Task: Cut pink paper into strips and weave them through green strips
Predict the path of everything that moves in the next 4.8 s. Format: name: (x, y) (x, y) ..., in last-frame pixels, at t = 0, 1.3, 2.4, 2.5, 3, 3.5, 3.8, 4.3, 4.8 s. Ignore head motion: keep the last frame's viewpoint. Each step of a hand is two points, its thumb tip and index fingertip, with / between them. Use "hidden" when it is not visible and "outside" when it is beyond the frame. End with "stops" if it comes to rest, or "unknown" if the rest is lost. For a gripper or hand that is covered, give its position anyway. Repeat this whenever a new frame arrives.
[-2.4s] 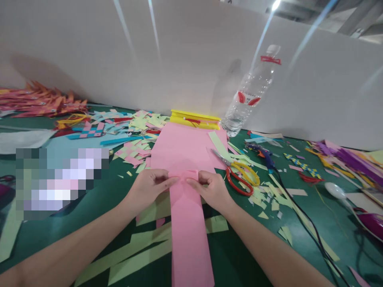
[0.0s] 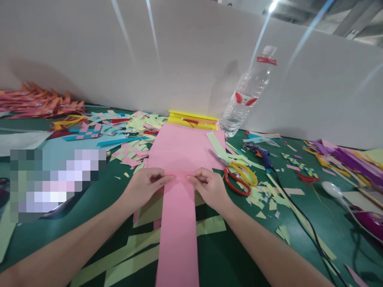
folded pink paper strip: (179, 226) (176, 201) (175, 196) (175, 195) (183, 175) (182, 171) (180, 168) (179, 164) (174, 160)
left hand: (175, 176)/(165, 188) (175, 175)/(165, 188) (171, 172)/(163, 183) (172, 172)/(166, 181) (176, 180)/(165, 192) (175, 175)/(169, 186) (175, 173)/(167, 186) (172, 172)/(165, 181) (167, 167)/(163, 178)
right hand: (186, 179)/(192, 183) (189, 174)/(196, 185) (182, 182)/(191, 190) (183, 180)/(191, 189) (191, 171)/(193, 178) (187, 174)/(194, 183) (185, 178)/(190, 183) (182, 181)/(189, 185) (182, 182)/(187, 183)

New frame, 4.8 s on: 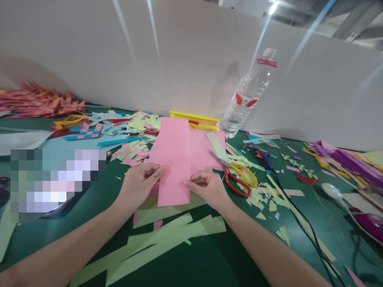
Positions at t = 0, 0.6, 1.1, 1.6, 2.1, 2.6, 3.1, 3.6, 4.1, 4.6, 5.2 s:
folded pink paper strip: (175, 161) (171, 156) (166, 151) (164, 151) (159, 176) (157, 181) (150, 182) (151, 183) (152, 183) (151, 183) (155, 185)
red and yellow scissors: (233, 172) (233, 172) (233, 172) (233, 172) (232, 170) (230, 169) (238, 160) (221, 184) (217, 186) (214, 189) (212, 189)
left hand: (167, 167)/(164, 178) (167, 165)/(163, 172) (162, 163)/(160, 174) (157, 158)/(158, 160) (150, 168)/(159, 168) (181, 189)/(187, 176) (173, 183)/(179, 177) (172, 183)/(185, 179) (171, 186)/(189, 181) (174, 186)/(186, 178) (175, 183)/(188, 175)
right hand: (182, 183)/(187, 184) (183, 182)/(185, 184) (189, 174)/(190, 175) (196, 169)/(190, 168) (229, 171)/(231, 165) (233, 174)/(234, 168) (236, 169)/(243, 156) (227, 192)/(220, 178) (225, 194)/(216, 180) (224, 197)/(212, 183) (221, 198)/(210, 183)

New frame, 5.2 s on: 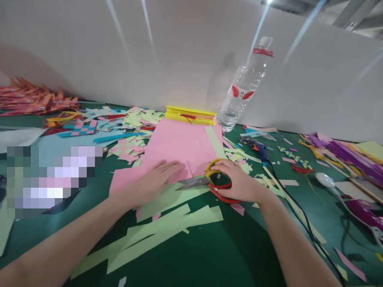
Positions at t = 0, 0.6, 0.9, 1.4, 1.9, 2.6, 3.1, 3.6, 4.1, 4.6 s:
folded pink paper strip: (152, 179) (160, 177) (160, 177) (159, 176) (162, 176) (168, 165) stops
red and yellow scissors: (209, 181) (207, 184) (205, 185) (202, 187) (209, 183) (221, 172) (218, 177) stops
left hand: (172, 176)/(185, 168) (166, 177)/(184, 173) (164, 177)/(184, 173) (165, 177)/(185, 173) (164, 168)/(179, 162) (171, 174)/(179, 162) stops
right hand: (218, 189)/(207, 175) (218, 192)/(207, 177) (214, 193)/(205, 177) (210, 194)/(200, 178) (218, 191)/(209, 178) (227, 181)/(222, 167) (227, 185)/(219, 171) stops

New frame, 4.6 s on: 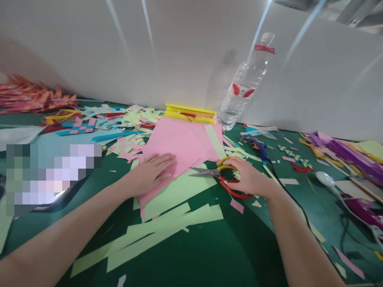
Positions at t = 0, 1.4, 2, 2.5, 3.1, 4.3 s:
red and yellow scissors: (218, 173) (218, 173) (212, 175) (208, 177) (208, 178) (202, 183)
left hand: (172, 173)/(177, 160) (172, 174)/(177, 160) (172, 172)/(177, 160) (174, 178)/(183, 167) (173, 176)/(185, 172) (168, 176)/(183, 174)
right hand: (226, 182)/(220, 169) (226, 182)/(219, 169) (217, 183)/(213, 169) (216, 186)/(208, 171) (218, 188)/(210, 169) (210, 190)/(205, 175)

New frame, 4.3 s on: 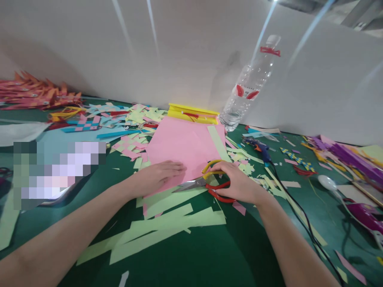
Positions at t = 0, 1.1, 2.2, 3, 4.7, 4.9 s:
folded pink paper strip: (174, 163) (173, 163) (173, 165) (173, 164) hidden (175, 153)
red and yellow scissors: (205, 183) (194, 186) (184, 190) (179, 197) (222, 157) (226, 158)
right hand: (213, 190)/(207, 175) (203, 197)/(197, 182) (194, 200)/(187, 184) (193, 203)/(186, 189) (224, 160)/(224, 153) (225, 158)/(227, 149)

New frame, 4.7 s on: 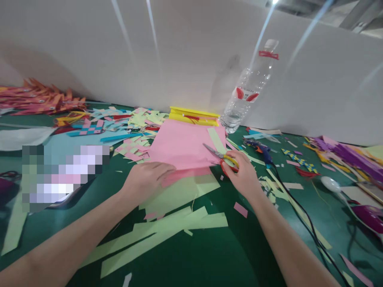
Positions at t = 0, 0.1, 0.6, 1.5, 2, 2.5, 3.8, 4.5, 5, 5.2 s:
folded pink paper strip: hidden (177, 155) (172, 162) (172, 163) (170, 165) (174, 168) (177, 170) (175, 159) (194, 158) (200, 154)
right hand: (225, 162)/(225, 155) (226, 160)/(228, 151) (191, 171)/(187, 169) (189, 166)/(184, 166) (179, 181)/(172, 166) (183, 182)/(176, 158) (179, 201)/(170, 163) (182, 174)/(187, 154) (193, 160)/(191, 158) (200, 155)/(200, 153)

